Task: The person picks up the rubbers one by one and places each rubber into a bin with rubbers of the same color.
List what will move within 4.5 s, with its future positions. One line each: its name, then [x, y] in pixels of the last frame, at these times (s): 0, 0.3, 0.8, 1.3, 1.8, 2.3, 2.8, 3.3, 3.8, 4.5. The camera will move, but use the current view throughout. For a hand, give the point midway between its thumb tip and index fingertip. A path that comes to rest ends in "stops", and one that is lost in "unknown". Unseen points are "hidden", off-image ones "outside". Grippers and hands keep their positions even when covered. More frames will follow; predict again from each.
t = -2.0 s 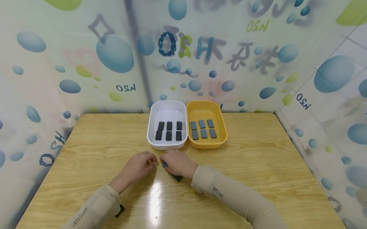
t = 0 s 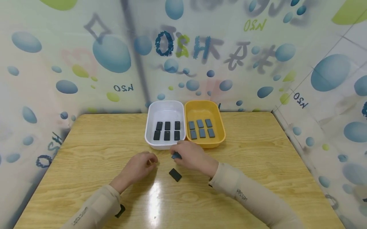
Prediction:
blue-gray rubber: [176, 155] [182, 151] [189, 144] [196, 137] [201, 128] [201, 119] [197, 114] [194, 114] [190, 116] [190, 116]
right hand: [170, 158] [175, 154] [182, 146] [191, 138] [196, 131] [197, 122] [192, 115] [190, 115] [188, 116] [186, 117]

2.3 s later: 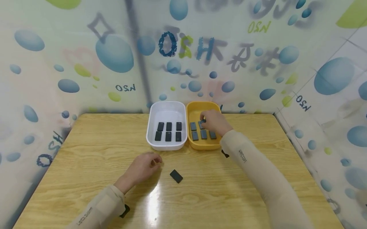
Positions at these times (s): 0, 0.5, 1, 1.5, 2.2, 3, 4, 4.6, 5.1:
blue-gray rubber: [204, 120] [199, 115] [196, 115] [192, 117] stops
left hand: [158, 165] [156, 165] [154, 165] [154, 166] [154, 167] [154, 167] [162, 169] [169, 170] [173, 175]
right hand: [199, 123] [194, 116] [192, 116] [190, 117] [188, 118] [192, 117] [195, 127] [197, 150] [198, 165]

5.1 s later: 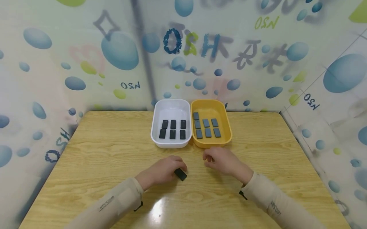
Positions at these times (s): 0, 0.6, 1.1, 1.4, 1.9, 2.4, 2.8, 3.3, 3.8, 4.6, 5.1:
black rubber: [181, 174] [181, 175] [182, 176] [182, 176] [182, 175] [182, 174] [181, 173] [181, 169] [179, 163] [173, 138] [172, 123]
left hand: [178, 173] [180, 177] [181, 178] [180, 178] [180, 177] [180, 176] [179, 175] [179, 171] [179, 165] [174, 141] [173, 124]

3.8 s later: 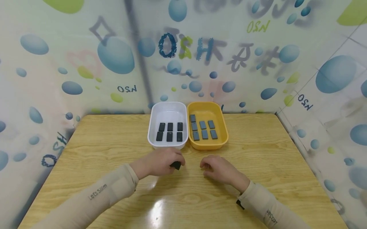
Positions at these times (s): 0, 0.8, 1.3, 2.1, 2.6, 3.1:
black rubber: [175, 165] [170, 140] [169, 125] [167, 113] stops
left hand: [176, 167] [170, 143] [170, 126] [165, 113] [162, 114] [162, 114]

